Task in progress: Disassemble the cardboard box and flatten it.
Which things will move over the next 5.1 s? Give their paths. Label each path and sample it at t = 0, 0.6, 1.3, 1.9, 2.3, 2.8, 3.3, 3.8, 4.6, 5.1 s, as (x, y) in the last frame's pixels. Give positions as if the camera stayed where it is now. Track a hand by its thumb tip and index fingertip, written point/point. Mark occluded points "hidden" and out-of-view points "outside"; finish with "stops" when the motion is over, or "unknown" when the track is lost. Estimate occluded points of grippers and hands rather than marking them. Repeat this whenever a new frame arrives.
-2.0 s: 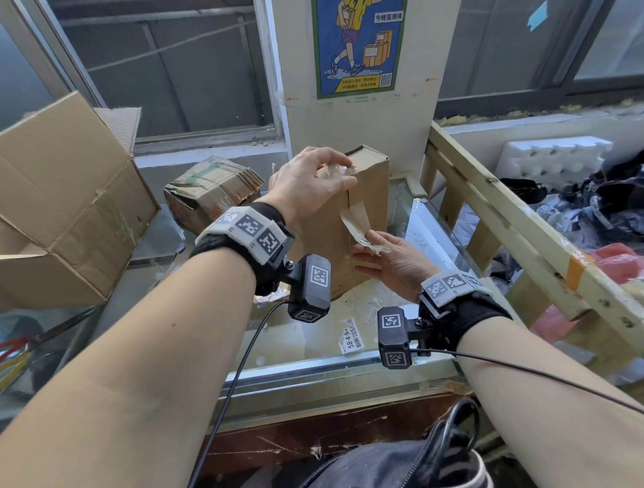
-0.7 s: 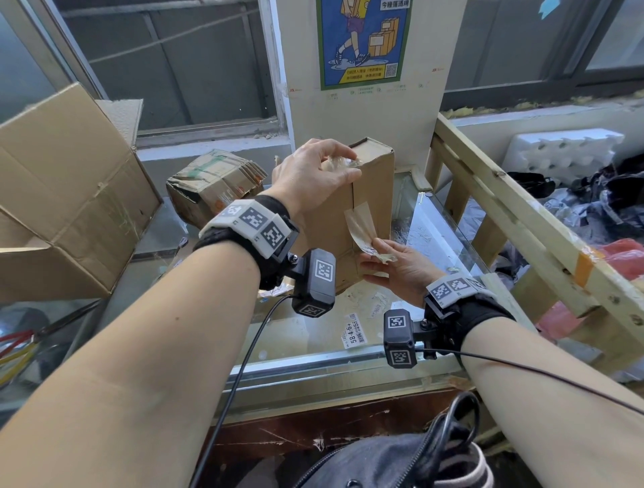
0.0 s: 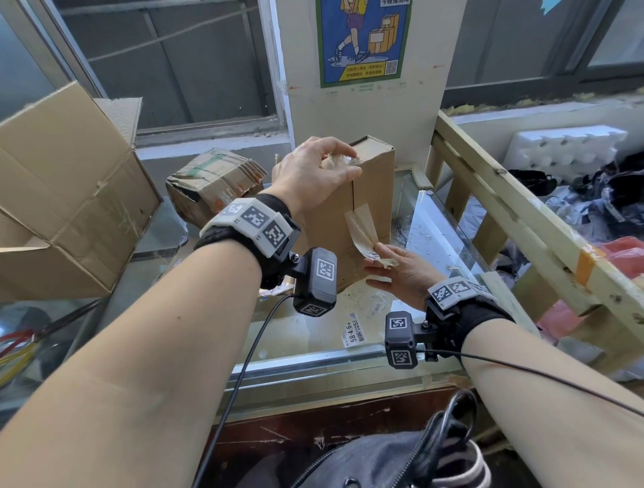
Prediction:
small plain brown cardboard box: (347, 212) (345, 211) (341, 211) (336, 210) (341, 200) (355, 297) (365, 295) (379, 283) (387, 281) (386, 280)
strip of packing tape: (365, 235) (376, 206) (353, 219) (339, 220) (339, 188) (344, 296) (348, 297) (364, 284) (373, 284) (374, 282)
crumpled wad of clear tape: (340, 161) (335, 161) (335, 162) (330, 161) (283, 162) (256, 285) (260, 281) (264, 276) stops
left hand: (362, 163)/(358, 154) (359, 162)/(354, 153) (354, 165)/(350, 155) (351, 163)/(337, 143) (318, 149)/(292, 156) (318, 277)/(303, 272) (336, 325)/(335, 256) (363, 314)/(344, 248) (379, 313)/(346, 250) (383, 307)/(347, 249)
right hand: (374, 243)/(366, 249) (378, 216)/(369, 201) (353, 208)/(364, 211) (345, 208)/(343, 214) (348, 173)/(343, 183) (342, 281)/(348, 290) (343, 281)/(346, 293) (362, 268)/(371, 275) (365, 270)/(370, 279) (365, 269)/(366, 277)

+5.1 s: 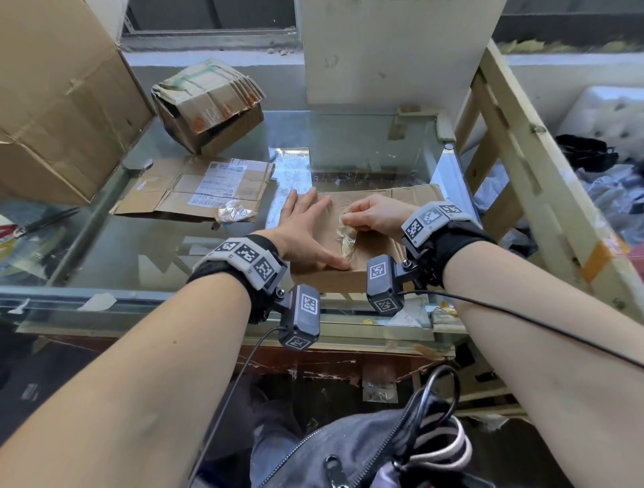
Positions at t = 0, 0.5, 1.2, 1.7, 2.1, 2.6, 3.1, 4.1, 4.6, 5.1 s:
strip of packing tape: (347, 237) (350, 235) (355, 230) (355, 227) (357, 223) (358, 222) (357, 222) (352, 219) (360, 221) (352, 220)
left hand: (347, 266)/(328, 196) (349, 263)/(328, 195) (349, 256)/(328, 195) (343, 237)/(329, 195) (341, 235)/(328, 196) (346, 220)/(329, 198) (347, 220)/(338, 211) (341, 213)/(343, 210) (359, 204)/(354, 213) (336, 212)/(345, 213)
right hand: (340, 222)/(340, 230) (346, 217)/(354, 223) (348, 212)/(363, 221) (350, 210)/(366, 219) (353, 209)/(367, 217) (353, 208)/(364, 214) (359, 211)/(365, 218) (359, 196)/(362, 205) (367, 207)/(372, 222) (335, 204)/(354, 228)

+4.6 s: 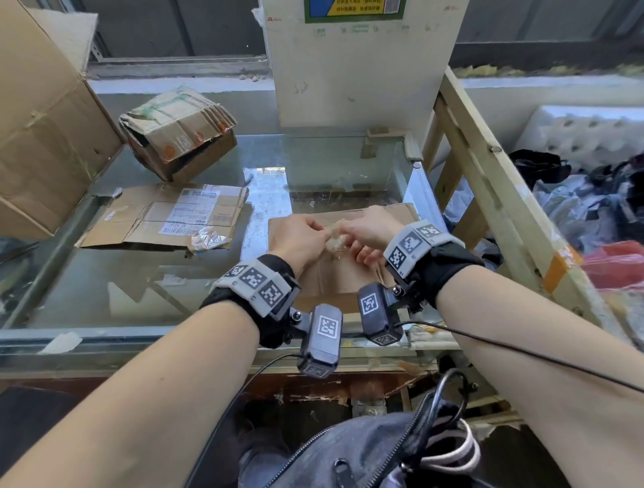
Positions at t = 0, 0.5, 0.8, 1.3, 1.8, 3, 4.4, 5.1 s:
strip of packing tape: (334, 244) (326, 243) (322, 239) (325, 238) (325, 237) (328, 237) (332, 235) (336, 232)
left hand: (332, 226)/(327, 236) (309, 235)/(319, 236) (311, 230)/(314, 225) (333, 277)/(320, 223) (332, 290)/(311, 216) (333, 289)/(311, 216) (335, 293)/(313, 216) (336, 293)/(331, 227)
right hand: (340, 229)/(346, 243) (308, 228)/(328, 250) (323, 233)/(331, 249) (323, 235)/(332, 253) (324, 236)/(328, 251) (331, 232)/(339, 246) (334, 229)/(345, 243) (334, 229)/(342, 243)

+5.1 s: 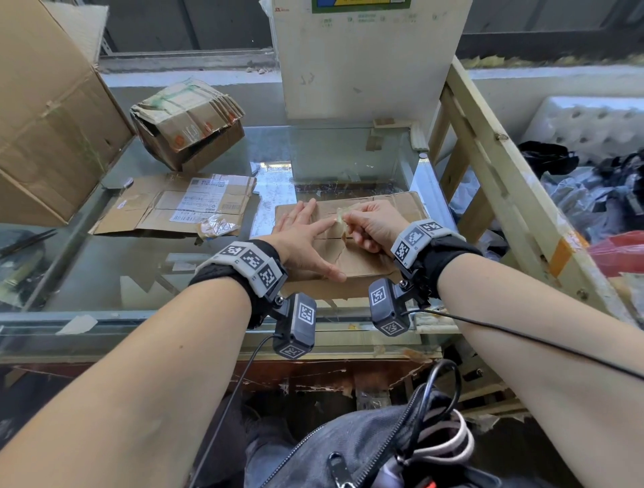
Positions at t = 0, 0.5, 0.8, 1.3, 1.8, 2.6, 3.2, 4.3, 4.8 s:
strip of packing tape: (343, 218) (355, 215) (356, 214) (358, 213) (358, 214) (359, 214) (361, 213) (364, 214) (370, 213)
left hand: (343, 277)/(338, 214) (344, 278)/(343, 220) (344, 277)/(343, 220) (344, 277)/(343, 218) (343, 277)/(343, 218) (344, 276)/(342, 218) (343, 277)/(342, 219) (344, 276)/(343, 218) (351, 279)/(351, 220)
right hand: (341, 215)/(349, 229) (340, 227)/(351, 240) (344, 227)/(350, 238) (345, 223)/(355, 234) (347, 221)/(358, 232) (350, 219)/(361, 228) (352, 216)/(363, 227) (358, 211)/(370, 221) (365, 215)/(371, 225)

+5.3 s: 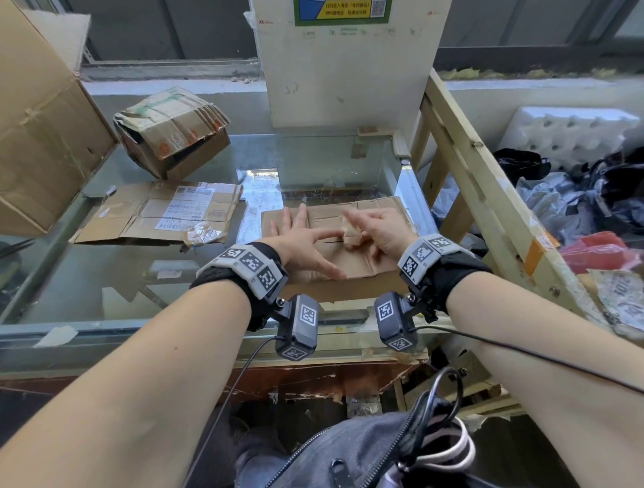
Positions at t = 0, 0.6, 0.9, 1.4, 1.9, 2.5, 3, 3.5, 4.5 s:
strip of packing tape: (351, 232) (341, 241) (340, 245) (344, 231) (348, 226) (352, 222) (354, 220) (357, 218) (360, 215)
left hand: (346, 277)/(345, 230) (341, 268)/(338, 238) (342, 269)/(343, 237) (342, 270)/(327, 220) stops
right hand: (341, 209)/(342, 228) (343, 234)/(351, 227) (328, 243)/(347, 242) (345, 233)/(350, 242) (348, 229)/(354, 236) (352, 224)/(362, 230) (355, 220)/(367, 224) (357, 215)/(372, 222) (362, 213)/(368, 224)

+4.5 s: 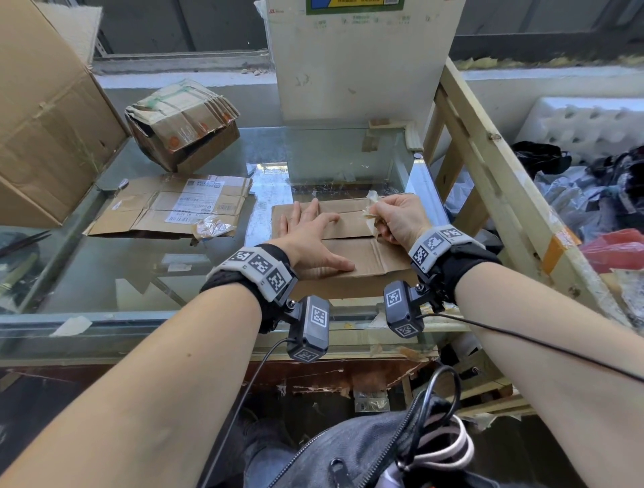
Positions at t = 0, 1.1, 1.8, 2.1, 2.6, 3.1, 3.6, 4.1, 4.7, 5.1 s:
small plain brown cardboard box: (346, 244) (336, 229) (327, 218) stops
strip of packing tape: (371, 210) (365, 209) (352, 199) (343, 198) (353, 197) (359, 192) (364, 192) (368, 191) (372, 190) (376, 190)
left hand: (354, 265)/(340, 216) (351, 254)/(332, 189) (330, 252)/(330, 196) (327, 261)/(336, 201) (330, 252)/(334, 186) stops
right hand: (373, 208)/(379, 220) (361, 202)/(376, 208) (356, 193)/(362, 204) (339, 199)/(358, 205) (351, 197)/(353, 211) (361, 194)/(366, 204) (364, 192)/(364, 199) (369, 191)/(368, 194) (376, 187)/(376, 192) (382, 186)/(379, 190)

